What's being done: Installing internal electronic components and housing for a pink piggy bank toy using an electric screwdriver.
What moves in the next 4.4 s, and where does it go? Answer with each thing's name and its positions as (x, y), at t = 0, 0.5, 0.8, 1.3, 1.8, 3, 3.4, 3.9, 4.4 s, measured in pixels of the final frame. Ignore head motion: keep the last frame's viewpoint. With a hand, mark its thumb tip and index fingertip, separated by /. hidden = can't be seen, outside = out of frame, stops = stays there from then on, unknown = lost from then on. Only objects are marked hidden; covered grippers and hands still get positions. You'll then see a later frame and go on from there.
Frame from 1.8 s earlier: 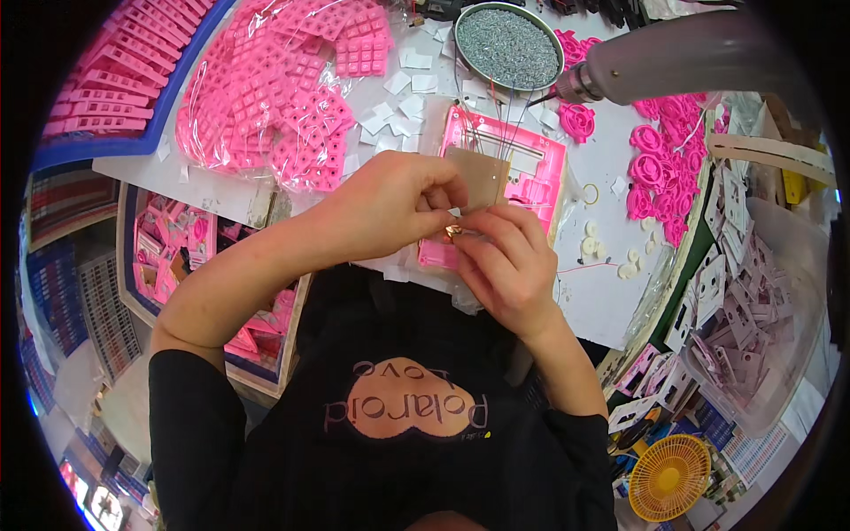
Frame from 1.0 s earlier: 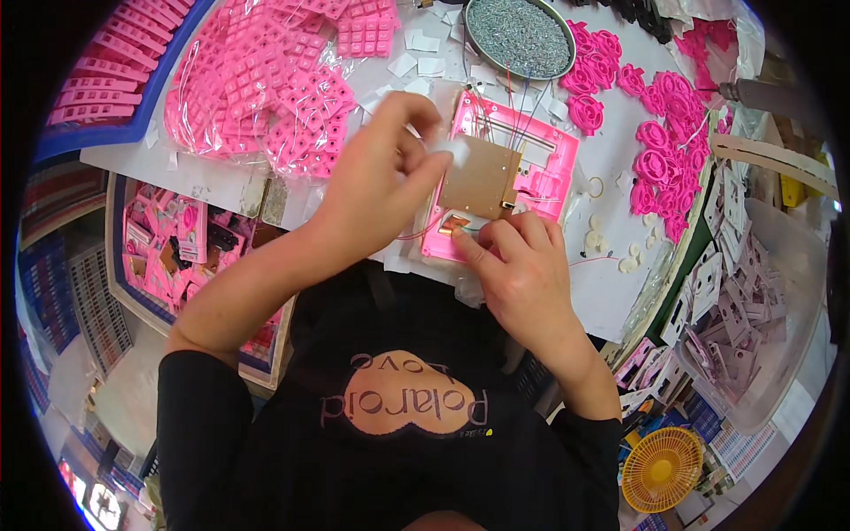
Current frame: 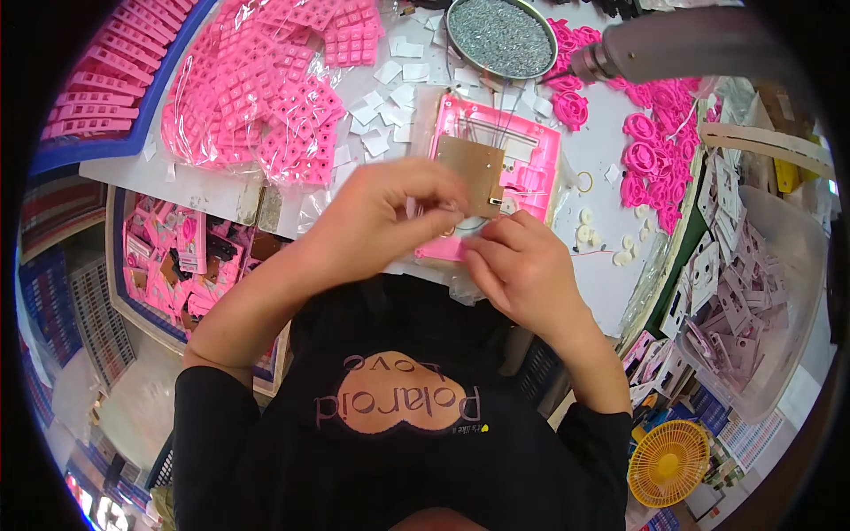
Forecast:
thin red and black wire pair: (467, 228) (484, 225) (486, 223) (485, 246) (500, 261) (496, 247) stops
small switch with colored wires: hidden hidden hidden hidden hidden (456, 96) (447, 94) (460, 89) (495, 153)
left hand: (451, 218)/(459, 209) (470, 234)/(474, 210) (440, 217)/(447, 200) (447, 223)/(459, 203) (462, 268)/(485, 259) (467, 279)/(513, 266) (445, 121)/(444, 98) (457, 97)/(463, 83) (485, 161)/(497, 145)
right hand: (476, 260)/(472, 237) (496, 232)/(495, 208) (528, 223)/(531, 201) (516, 274)/(520, 268) (517, 271)/(520, 264) (506, 142)/(513, 139) (490, 135)/(497, 130) (488, 130)/(501, 130) (495, 186)/(478, 176)

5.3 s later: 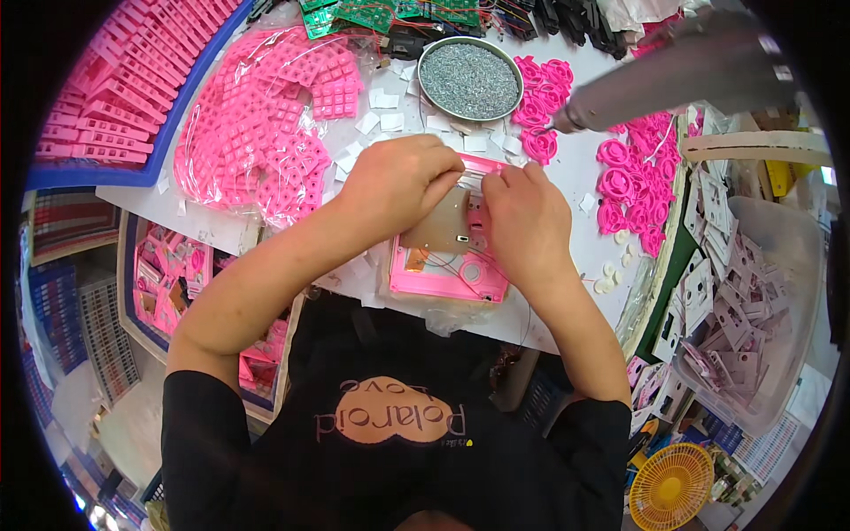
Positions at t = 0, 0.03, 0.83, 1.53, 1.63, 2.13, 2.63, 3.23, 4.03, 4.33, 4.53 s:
small switch with colored wires: hidden hidden hidden hidden hidden hidden hidden hidden (430, 146) (447, 169) (456, 178)
left hand: (450, 179)/(452, 172) (453, 178)/(453, 171) (463, 204)/(459, 192) (462, 215)/(462, 206) (463, 220)/(464, 211) (463, 184)/(460, 175) (465, 187)/(480, 183) (470, 186)/(472, 178) (435, 154)/(425, 140) (443, 174)/(443, 156) (442, 181)/(439, 169)
right hand: (488, 205)/(490, 198) (487, 212)/(490, 204) (481, 236)/(488, 230) (479, 237)/(485, 230) (483, 237)/(489, 231) (491, 213)/(498, 212) (486, 205)/(492, 196) (500, 237)/(490, 220) (480, 192)/(478, 175) (455, 171)/(460, 165) (465, 176)/(473, 169)

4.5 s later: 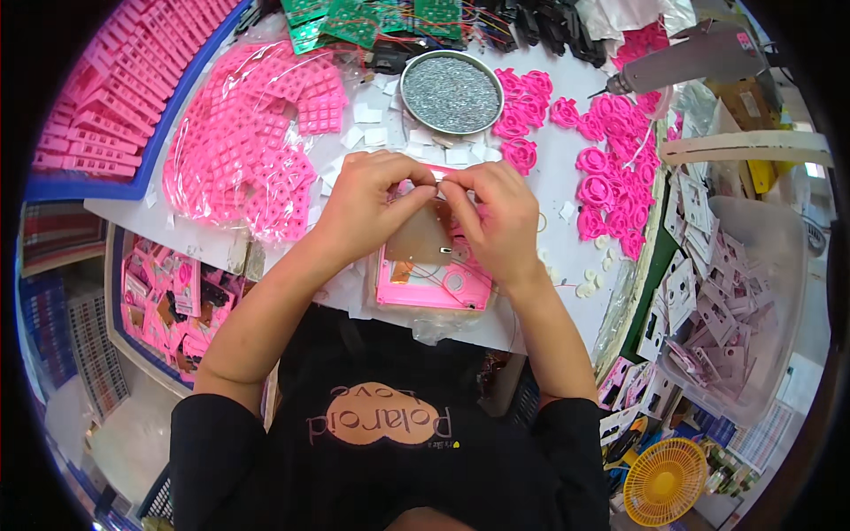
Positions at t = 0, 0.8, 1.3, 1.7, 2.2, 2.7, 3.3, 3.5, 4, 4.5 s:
gray electric screwdriver: (691, 61) (691, 61) (691, 61) (691, 61) (691, 61) (691, 61) (691, 61) (691, 61) (691, 61) (659, 115)
black plastic feeder module: hidden hidden hidden (590, 173) (439, 212) (447, 219) (434, 220) (434, 219) (453, 214) (453, 214)
small switch with colored wires: (438, 190) (437, 200) (417, 189) (409, 190) (416, 197) (443, 196) (438, 204) stops
left hand: (424, 194)/(422, 182) (424, 209)/(426, 199) (409, 199)/(411, 189) (397, 201)/(399, 194) (404, 208)/(407, 198) (417, 215)/(417, 208) (428, 209)/(420, 203) (434, 206)/(425, 201) (444, 102)/(437, 94) (442, 93)/(433, 91)
right hand: (447, 188)/(455, 181) (458, 229)/(445, 186) (556, 50)/(569, 42) (588, 184)/(606, 159) (473, 250)/(473, 199) (463, 241)/(453, 203) (462, 242)/(451, 215) (467, 243)/(454, 210) (728, 179)/(770, 170) (602, 114)/(588, 61)

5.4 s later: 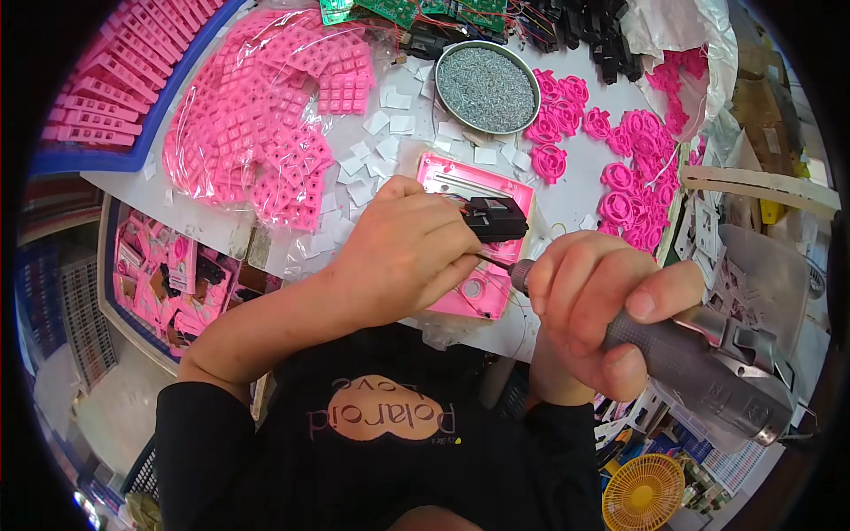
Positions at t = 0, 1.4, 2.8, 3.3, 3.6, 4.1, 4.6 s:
gray electric screwdriver: (664, 348) (611, 315) (605, 174) (575, 147) (594, 159) (613, 213) (640, 236)
black plastic feeder module: (483, 222) (466, 231) (457, 221) (457, 221) (457, 221) (465, 224) (468, 226)
left hand: (461, 261)/(471, 252) (448, 263)/(452, 218) (437, 241)/(446, 163) (602, 225)/(632, 76) (493, 253)/(478, 110) (448, 250)/(451, 211) (443, 253)/(451, 211)
right hand: (591, 373)/(653, 306) (509, 284)/(537, 236) (476, 166)/(490, 122) (451, 149)/(473, 114) (476, 161)/(494, 129) (487, 176)/(512, 165) (518, 188)/(537, 146)

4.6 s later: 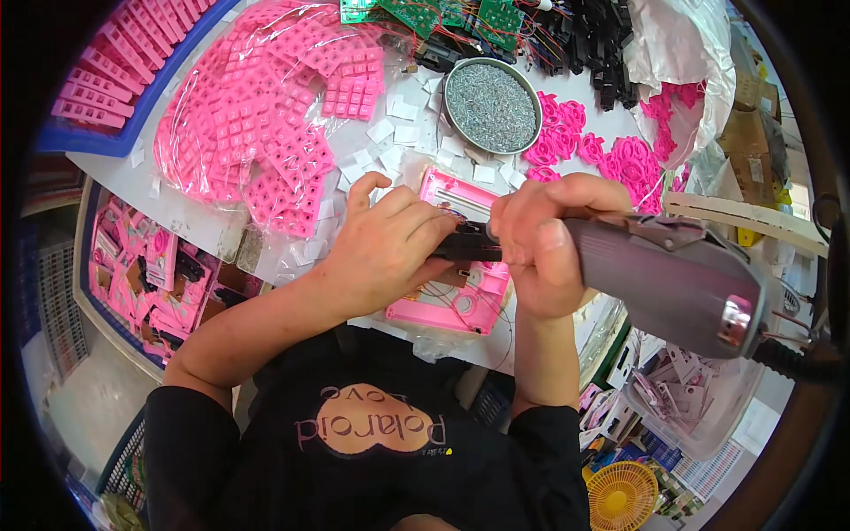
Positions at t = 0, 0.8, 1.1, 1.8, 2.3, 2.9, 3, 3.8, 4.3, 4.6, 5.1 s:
gray electric screwdriver: (637, 269) (684, 258) (720, 179) (720, 179) (720, 179) (720, 179) (720, 179) (718, 149) (706, 174) (721, 219) (674, 265)
black plastic feeder module: (465, 243) (469, 248) (470, 249) (457, 256) (445, 252) (445, 250) (443, 250) (447, 247) (452, 242) (464, 252) (462, 245)
small switch with colored wires: hidden (470, 206) (460, 226) (466, 225) (459, 229) (462, 230) (461, 230) hidden hidden hidden (454, 228)
left hand: (438, 268)/(452, 228) (457, 214)/(453, 207) (445, 226)/(448, 220) (436, 239)/(443, 228) (443, 232)/(436, 222) (444, 235)/(435, 224) (444, 234)/(435, 223) (437, 227)/(426, 218) (436, 222)/(428, 216) (446, 228)/(443, 201) (422, 273)/(432, 240)
right hand: (538, 222)/(558, 182) (618, 221)/(648, 163) (494, 271)/(550, 210) (470, 279)/(472, 237) (469, 279)/(464, 241) (465, 277)/(468, 242) (466, 278)/(469, 243) (734, 132)/(722, 112) (724, 192)/(709, 111) (707, 194)/(719, 140) (683, 269)/(679, 201)

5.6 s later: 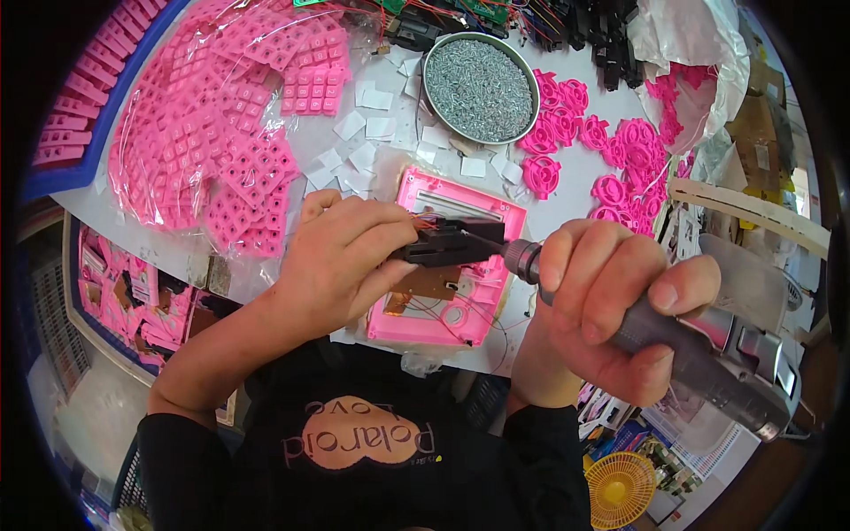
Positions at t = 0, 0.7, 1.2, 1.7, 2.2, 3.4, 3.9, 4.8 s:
gray electric screwdriver: (657, 339) (628, 349) (620, 345) (598, 381) (623, 361) (718, 201) (718, 201) (697, 346)
black plastic feeder module: (449, 243) (439, 279) (435, 279) (436, 282) (438, 283) (467, 209) (449, 200) (562, 310)
small switch with colored wires: (438, 224) (435, 257) (433, 256) (432, 257) (433, 259) hidden hidden hidden
left hand: (400, 266)/(410, 239) (381, 297)/(418, 257) (387, 303)/(422, 259) (392, 297)/(416, 264) (393, 295)/(415, 264) (404, 262)/(429, 212) (393, 283)/(416, 265) (477, 85)/(471, 79)
right hand: (651, 389)/(675, 301) (586, 409)/(611, 324) (562, 404)/(584, 315) (500, 420)/(532, 336) (560, 408)/(582, 302) (507, 211)/(528, 200) (489, 236)/(484, 205) (708, 410)/(758, 214)

